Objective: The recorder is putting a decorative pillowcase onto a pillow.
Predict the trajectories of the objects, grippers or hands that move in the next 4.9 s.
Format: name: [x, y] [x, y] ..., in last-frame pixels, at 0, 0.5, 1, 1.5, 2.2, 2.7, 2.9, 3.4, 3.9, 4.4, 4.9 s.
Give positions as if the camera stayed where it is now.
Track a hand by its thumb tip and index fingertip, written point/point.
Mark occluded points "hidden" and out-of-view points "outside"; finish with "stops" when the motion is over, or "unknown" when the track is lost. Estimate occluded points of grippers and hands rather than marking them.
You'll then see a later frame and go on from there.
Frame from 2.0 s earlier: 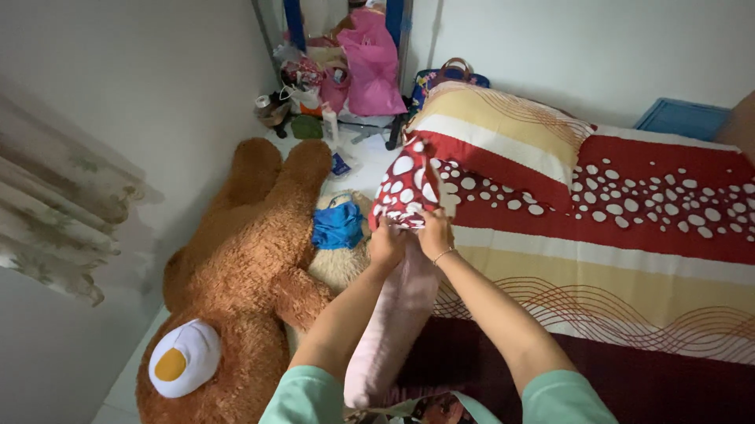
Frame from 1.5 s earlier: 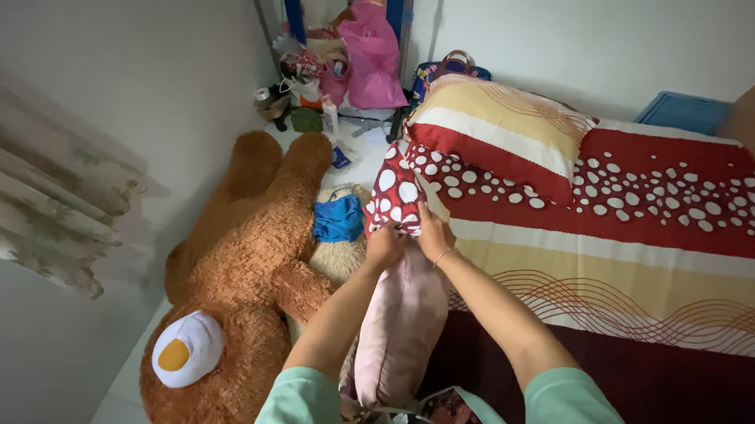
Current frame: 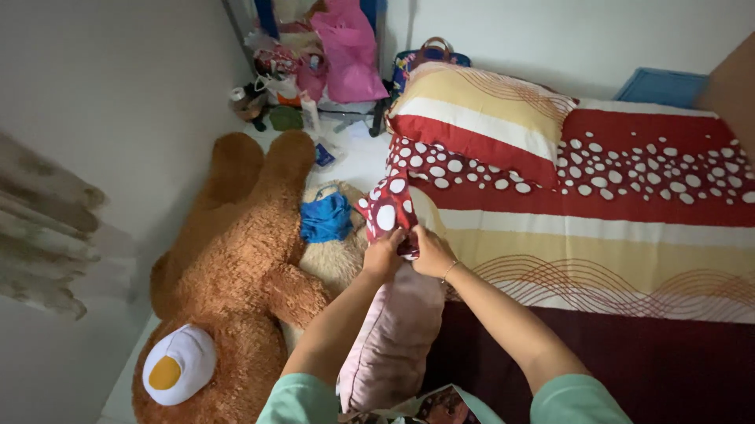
pink pillow: [395, 316] [400, 319] [400, 320] [398, 318] [385, 322] [378, 334] [378, 333] [345, 353] [326, 364] [319, 370] [320, 371]
red and yellow patterned pillowcase: [399, 212] [412, 217] [414, 220] [410, 222] [383, 224] [377, 230] [371, 233] [306, 259] [256, 282] [243, 290] [242, 287]
left hand: [400, 253]/[403, 231] [405, 258]/[413, 218] [415, 261]/[414, 219] [399, 247]/[402, 238] [387, 248]/[388, 243] [371, 268]/[372, 231] [358, 264]/[364, 252] [305, 309]/[301, 288] [266, 333]/[258, 319] [254, 344]/[240, 318] [259, 344]/[251, 331]
right hand: [411, 253]/[414, 229] [418, 254]/[427, 243] [425, 250]/[422, 245] [423, 254]/[421, 247] [422, 269]/[418, 230] [410, 258]/[399, 250] [379, 263]/[370, 251] [348, 285]/[335, 277] [303, 290]/[301, 292] [293, 316]/[275, 308] [281, 311]/[272, 312]

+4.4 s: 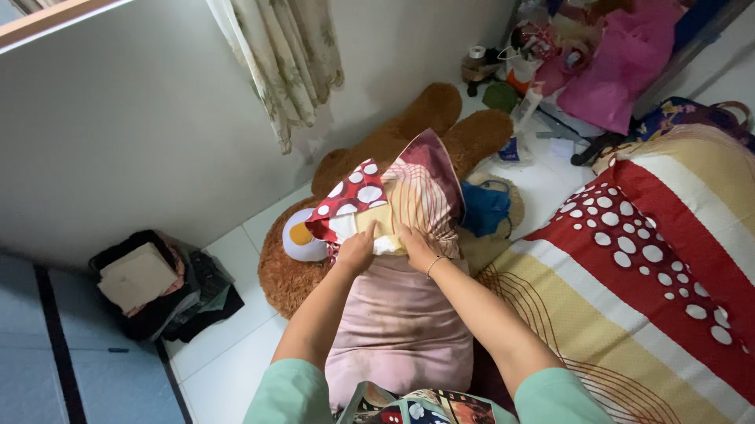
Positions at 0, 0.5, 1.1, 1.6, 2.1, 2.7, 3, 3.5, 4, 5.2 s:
pink pillow: [398, 304] [398, 304] [391, 300] [390, 299] [376, 300] [378, 305] [382, 305] [388, 308] [396, 299] [403, 312]
red and yellow patterned pillowcase: [389, 203] [390, 201] [380, 204] [380, 206] [360, 210] [355, 219] [352, 217] [350, 225] [363, 217] [351, 245]
left hand: [367, 246]/[372, 221] [369, 250]/[370, 237] [377, 260]/[352, 214] [334, 213]/[300, 191] [322, 208]/[266, 207] [311, 229]/[273, 223] [303, 246]/[267, 240] [286, 266]/[270, 264] [288, 219]/[257, 235] [374, 240]/[377, 235]
right hand: [410, 249]/[402, 233] [405, 239]/[398, 234] [402, 246]/[392, 240] [407, 241]/[395, 232] [387, 249]/[374, 244] [392, 245]/[375, 239] [391, 239]/[374, 234] [388, 253]/[367, 247] [393, 227]/[393, 219] [417, 214]/[411, 210]

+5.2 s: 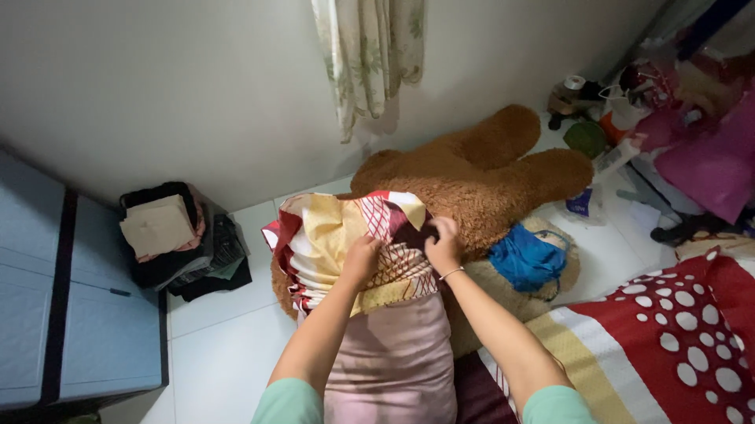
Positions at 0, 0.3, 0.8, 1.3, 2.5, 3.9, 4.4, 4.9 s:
pink pillow: [386, 330] [379, 329] [357, 317] [358, 319] [366, 320] [356, 304] [347, 298] [341, 295]
red and yellow patterned pillowcase: [354, 247] [349, 246] [318, 240] [313, 243] [321, 243] [299, 226] [292, 219] [294, 212]
left hand: [377, 249]/[383, 244] [380, 242]/[382, 238] [354, 241]/[352, 215] [352, 251]/[351, 248] [376, 241]/[374, 223] [346, 223]/[347, 214] [357, 266]/[352, 213] [316, 238]/[325, 203]
right hand: [429, 235]/[424, 229] [414, 247]/[419, 239] [361, 224]/[370, 216] [363, 248]/[364, 243] [388, 241]/[382, 231] [372, 245]/[362, 235] [359, 236]/[349, 222] [350, 238]/[343, 226]

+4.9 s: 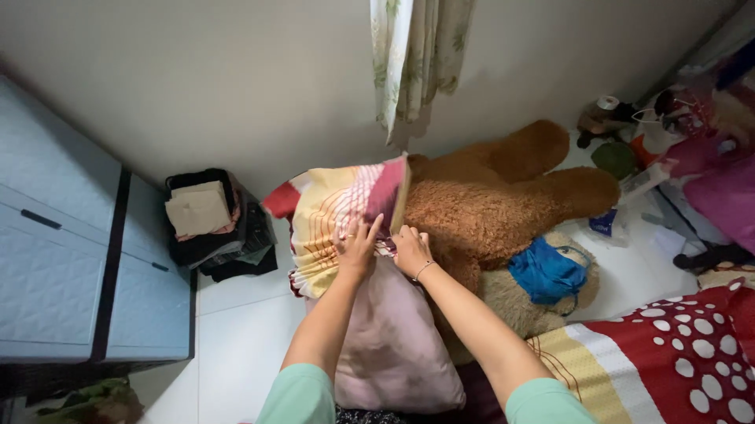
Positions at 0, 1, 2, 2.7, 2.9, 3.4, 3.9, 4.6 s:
pink pillow: [385, 312] [396, 324] [405, 348] [415, 351] [415, 355] [436, 356] [455, 359] [412, 331]
red and yellow patterned pillowcase: [344, 221] [355, 241] [397, 271] [421, 278] [425, 289] [462, 272] [497, 281] [430, 232]
left hand: [364, 250]/[378, 215] [393, 266]/[401, 245] [336, 238]/[306, 234] [354, 252]/[353, 252] [352, 276]/[353, 260] [393, 250]/[403, 252] [461, 276]/[463, 248] [431, 228]/[425, 204]
right hand: [397, 253]/[391, 240] [419, 238]/[437, 213] [451, 283]/[452, 272] [480, 287]/[477, 277] [489, 278]/[489, 271] [432, 265]/[436, 260] [479, 257]/[483, 244] [439, 210]/[443, 195]

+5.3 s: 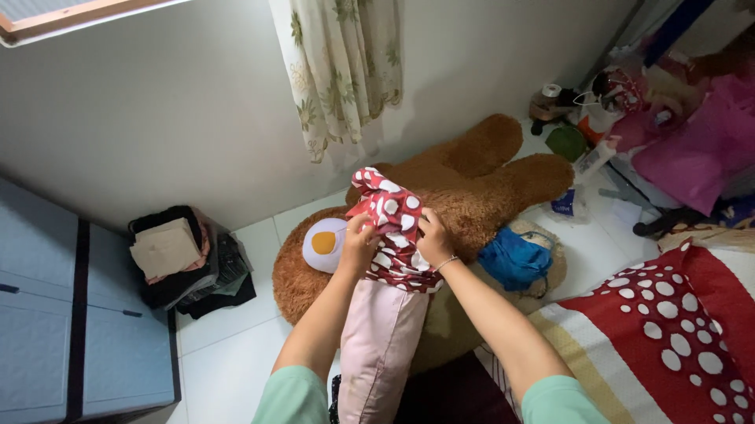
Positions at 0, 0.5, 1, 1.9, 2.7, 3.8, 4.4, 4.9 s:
pink pillow: [385, 318] [392, 314] [391, 314] [387, 309] [391, 315] [380, 288] [378, 291] [388, 283]
red and yellow patterned pillowcase: [395, 233] [403, 232] [405, 233] [403, 231] [407, 231] [359, 204] [372, 195] [374, 187]
left hand: [377, 238]/[373, 231] [387, 235]/[390, 227] [388, 239]/[394, 226] [390, 243]/[392, 215] [374, 241]/[368, 235] [337, 243]/[323, 245] [356, 258]/[345, 224] [359, 249]/[335, 234]
right hand: [416, 228]/[412, 219] [429, 232]/[424, 230] [435, 233]/[421, 224] [431, 234]/[425, 228] [404, 250]/[438, 214] [420, 208]/[436, 182] [381, 236]/[382, 229] [388, 227]/[379, 217]

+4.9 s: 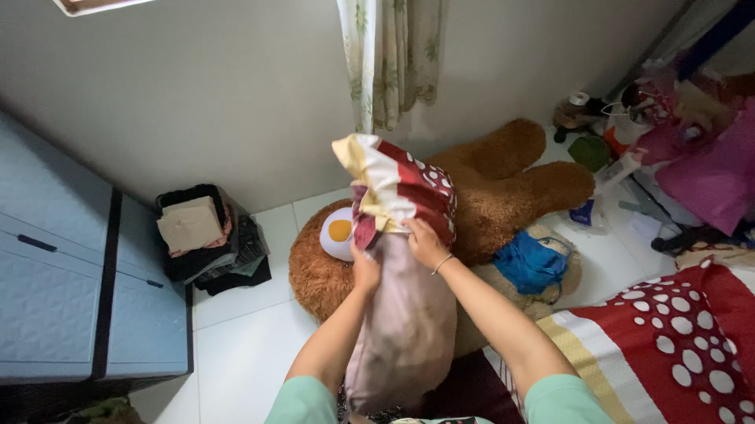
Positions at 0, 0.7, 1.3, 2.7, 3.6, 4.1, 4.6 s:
pink pillow: [405, 289] [446, 278] [422, 277] [424, 288] [423, 284] [427, 270] [407, 236]
red and yellow patterned pillowcase: [399, 191] [418, 175] [453, 178] [415, 199] [426, 192] [428, 178] [424, 158]
left hand: [378, 252]/[355, 234] [421, 231]/[389, 195] [427, 229]/[423, 203] [360, 230]/[362, 230] [420, 243]/[404, 215] [402, 229]/[398, 226] [405, 215]/[407, 207]
right hand: [410, 233]/[402, 221] [446, 215]/[442, 212] [421, 240]/[442, 204] [480, 238]/[483, 233] [438, 211]/[439, 209] [424, 204]/[423, 204] [453, 199]/[450, 198]

